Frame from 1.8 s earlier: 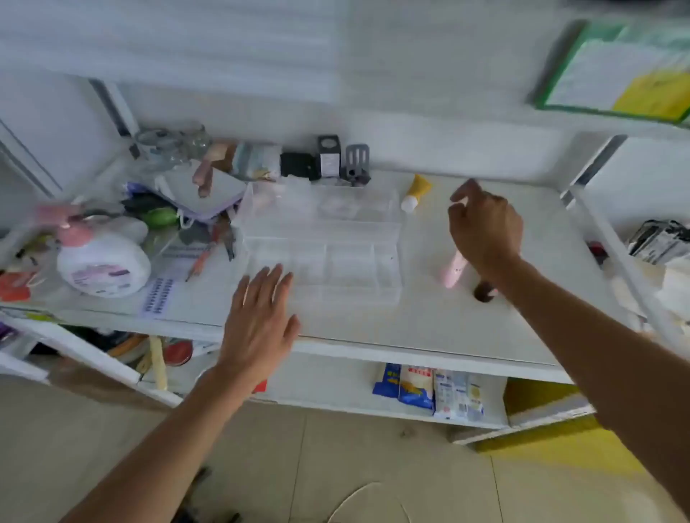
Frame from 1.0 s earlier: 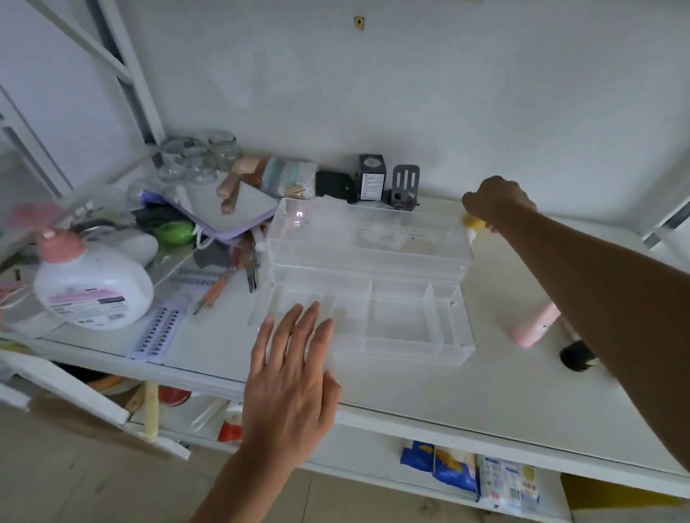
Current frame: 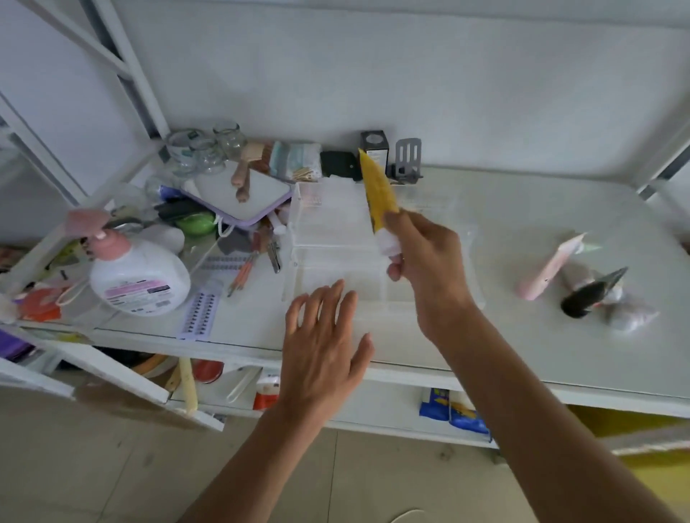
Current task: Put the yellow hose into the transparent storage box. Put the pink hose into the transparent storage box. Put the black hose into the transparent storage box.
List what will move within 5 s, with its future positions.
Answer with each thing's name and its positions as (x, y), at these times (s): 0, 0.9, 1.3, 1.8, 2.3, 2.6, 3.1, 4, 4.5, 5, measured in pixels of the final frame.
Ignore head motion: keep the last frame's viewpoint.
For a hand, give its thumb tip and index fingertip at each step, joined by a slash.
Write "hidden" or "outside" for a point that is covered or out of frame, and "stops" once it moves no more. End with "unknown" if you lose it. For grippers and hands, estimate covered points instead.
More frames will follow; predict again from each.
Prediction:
yellow tube with white cap: (379, 202) (301, 238) (312, 252) stops
large pink tube with cartoon face: (551, 267) (551, 267) (551, 267) (551, 267) (501, 224) (382, 233) (340, 249) stops
black tube: (592, 294) (592, 294) (592, 294) (592, 294) (592, 294) (592, 294) (592, 294) (592, 294) (607, 273) (408, 209)
left hand: (362, 331)/(346, 295) (297, 280)/(278, 250) (299, 281)/(269, 238) (309, 292)/(287, 261) (317, 290)/(293, 261) (315, 290)/(288, 260) (315, 286)/(285, 257) (607, 296)/(586, 256) (618, 270)/(608, 269) (426, 185)/(419, 175)
right hand: (386, 219)/(374, 229) (289, 262)/(319, 251) (323, 258)/(342, 245) (598, 243)/(572, 218) (524, 186)/(522, 191) (395, 193)/(391, 190) (343, 219)/(339, 214) (663, 276)/(662, 242) (640, 263)/(627, 258) (435, 181)/(432, 177)

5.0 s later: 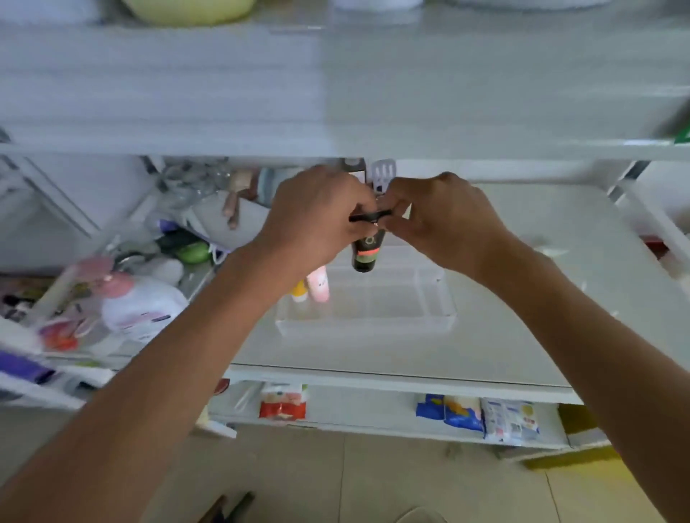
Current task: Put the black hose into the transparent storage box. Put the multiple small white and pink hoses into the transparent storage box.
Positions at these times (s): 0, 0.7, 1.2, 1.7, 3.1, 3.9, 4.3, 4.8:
black tube: (368, 240) (335, 279) stops
small pale green tube: (550, 250) (550, 250) (550, 250) (550, 250) (550, 250) (562, 255) (528, 241) (463, 262)
small peach patterned tube: (538, 282) (538, 282) (538, 282) (538, 282) hidden (549, 248) (495, 246) (410, 234)
small white tube: (568, 295) (568, 295) (568, 295) (568, 295) (568, 295) (567, 295) (567, 245) (458, 230)
small pale pink tube: (585, 318) (585, 318) (585, 318) (585, 318) (585, 318) (560, 304) (547, 297) (440, 289)
left hand: (377, 222)/(372, 213) (307, 247)/(315, 244) (309, 250)/(312, 238) (317, 252)/(320, 233) (551, 274)/(537, 253) (547, 268)/(545, 241) (512, 266)/(491, 255) (432, 244)/(422, 242)
right hand: (385, 218)/(384, 213) (348, 261)/(348, 264) (376, 261)/(375, 244) (593, 268)/(588, 256) (559, 278)/(578, 273) (549, 302)/(570, 304) (535, 255)/(528, 264) (428, 236)/(425, 251)

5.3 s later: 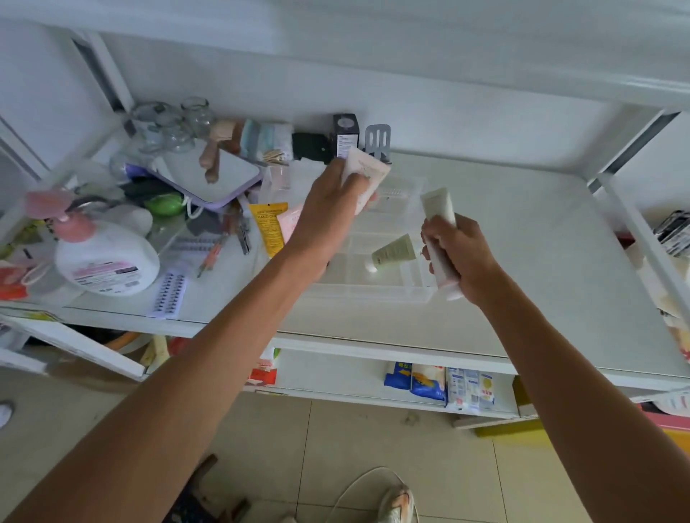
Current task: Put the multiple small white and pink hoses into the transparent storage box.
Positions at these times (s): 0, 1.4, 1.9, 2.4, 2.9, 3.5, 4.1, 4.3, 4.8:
small peach patterned tube: (363, 177) (365, 248) (365, 246) (370, 242) stops
small white tube: (439, 209) (392, 229) (427, 213) (408, 217) (372, 261) (364, 268) (364, 263) stops
small pale pink tube: (445, 272) hidden hidden (459, 307) (470, 308) (470, 295) (406, 261) stops
left hand: (361, 181)/(370, 177) (358, 231)/(359, 225) (361, 226)/(363, 223) (395, 233)/(385, 190) (370, 257)/(372, 248) (359, 262)/(363, 249) (357, 247)/(360, 244) stops
right hand: (428, 230)/(429, 238) (402, 234)/(395, 219) (406, 215)/(427, 217) (412, 224)/(402, 229) (492, 257)/(497, 240) (482, 276)/(460, 264) (414, 237)/(391, 238) (411, 244)/(390, 242) (404, 248)/(390, 243)

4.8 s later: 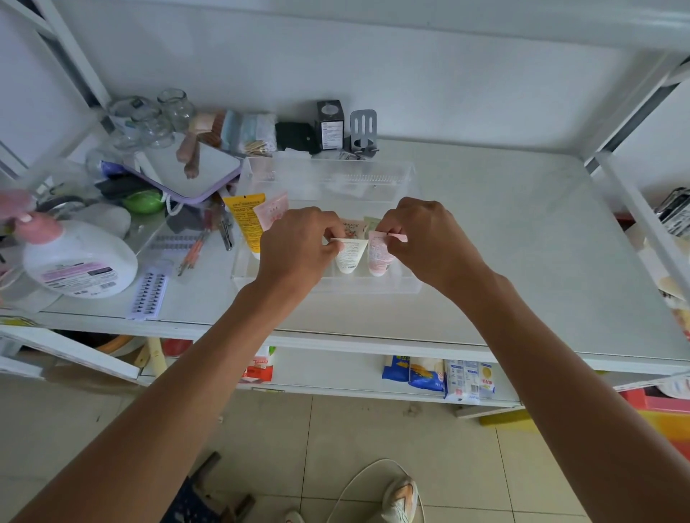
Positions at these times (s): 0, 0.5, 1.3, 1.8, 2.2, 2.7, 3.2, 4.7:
small pale pink tube: (381, 252) (381, 253) (370, 225) (204, 245) (233, 255) (258, 288) (258, 288) (286, 259)
left hand: (338, 240)/(341, 235) (338, 239)/(344, 234) (260, 212)/(261, 206) (225, 263)/(232, 263) (235, 275)/(243, 275) (251, 268)/(257, 266) (254, 300)/(258, 292) (284, 240)/(283, 236)
right hand: (390, 237)/(375, 233) (394, 239)/(386, 233) (397, 192)/(387, 203) (309, 203)/(293, 215) (322, 209)/(318, 216) (345, 222)/(336, 211) (401, 321)/(393, 306) (371, 312)/(347, 318)

